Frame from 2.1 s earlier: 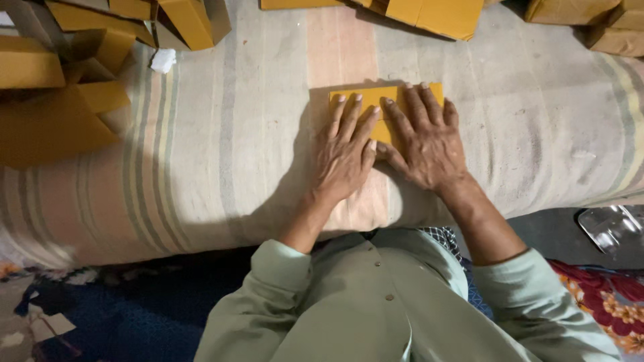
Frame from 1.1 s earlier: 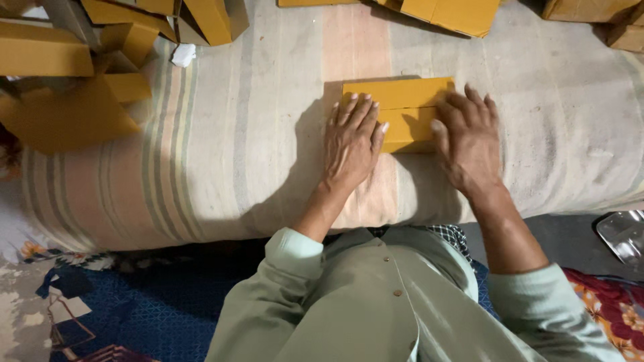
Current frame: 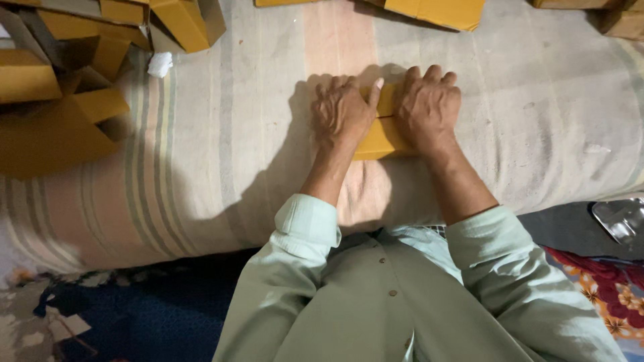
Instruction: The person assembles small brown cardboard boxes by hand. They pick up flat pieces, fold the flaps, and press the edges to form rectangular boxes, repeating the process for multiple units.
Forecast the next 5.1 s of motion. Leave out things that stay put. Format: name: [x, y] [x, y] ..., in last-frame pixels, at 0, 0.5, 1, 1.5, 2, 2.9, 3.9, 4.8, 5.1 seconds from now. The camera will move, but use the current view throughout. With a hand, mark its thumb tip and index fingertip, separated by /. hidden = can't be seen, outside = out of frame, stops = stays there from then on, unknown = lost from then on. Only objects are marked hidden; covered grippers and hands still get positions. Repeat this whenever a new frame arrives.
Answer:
yellow-brown cardboard box: [387, 120] [386, 118] [388, 115] [391, 120] [294, 107] hidden hidden hidden hidden
yellow-brown folding cardboard box: [435, 10] [435, 10] [435, 10] [435, 10] [435, 10] outside [372, 134] [379, 94] [386, 88]
left hand: [374, 82]/[353, 85] [379, 94]/[353, 75] [373, 107]/[348, 80] [336, 114]/[322, 90] [329, 118]/[330, 118] [351, 119]/[344, 116] [225, 117]/[249, 100] [358, 107]/[310, 60] [380, 105]/[344, 77]
right hand: [401, 85]/[419, 84] [401, 94]/[418, 74] [393, 98]/[415, 66] [418, 118]/[454, 78] [343, 113]/[333, 86] [467, 7]/[467, 17] [484, 119]/[482, 113] [432, 41]/[408, 36] [453, 49]/[431, 54]

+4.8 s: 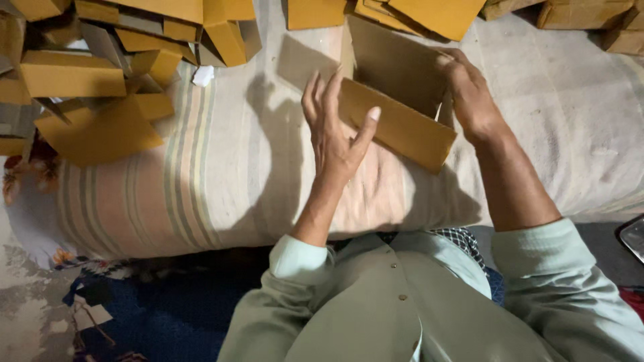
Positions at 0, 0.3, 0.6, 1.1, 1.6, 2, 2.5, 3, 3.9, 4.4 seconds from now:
yellow-brown folding cardboard box: [396, 96] [403, 93] [396, 109] [398, 113] [395, 117] [393, 119] [403, 118] stops
left hand: [377, 111]/[338, 70] [398, 110]/[365, 87] [389, 131]/[348, 120] [366, 122]/[345, 90] [364, 112]/[335, 67] [351, 112]/[347, 87] [322, 117]/[341, 93] [340, 109]/[325, 86] [386, 77]/[392, 76] [401, 87]/[394, 86]
right hand: [444, 55]/[423, 53] [463, 64]/[445, 70] [505, 59]/[480, 54] [417, 134]/[431, 113] [420, 114]/[449, 72] [407, 112]/[437, 86] [347, 113]/[366, 76] [397, 105]/[421, 70] [426, 112]/[448, 79] [432, 112]/[447, 77]

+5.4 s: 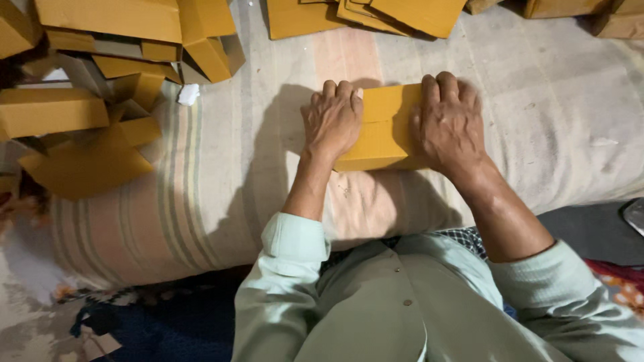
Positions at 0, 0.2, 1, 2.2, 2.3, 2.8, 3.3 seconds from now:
yellow-brown folding cardboard box: [388, 127] [392, 124] [392, 124] [390, 124] [391, 123] [385, 125] [387, 68]
left hand: [357, 94]/[349, 94] [356, 91]/[350, 81] [382, 139]/[369, 96] [381, 131]/[358, 99] [386, 119]/[384, 89] [343, 111]/[337, 123] [347, 122]/[304, 81]
right hand: [417, 110]/[428, 79] [370, 97]/[380, 76] [371, 170]/[386, 88] [398, 155]/[419, 106] [395, 148]/[409, 103] [426, 117]/[429, 101] [447, 102]/[462, 53]

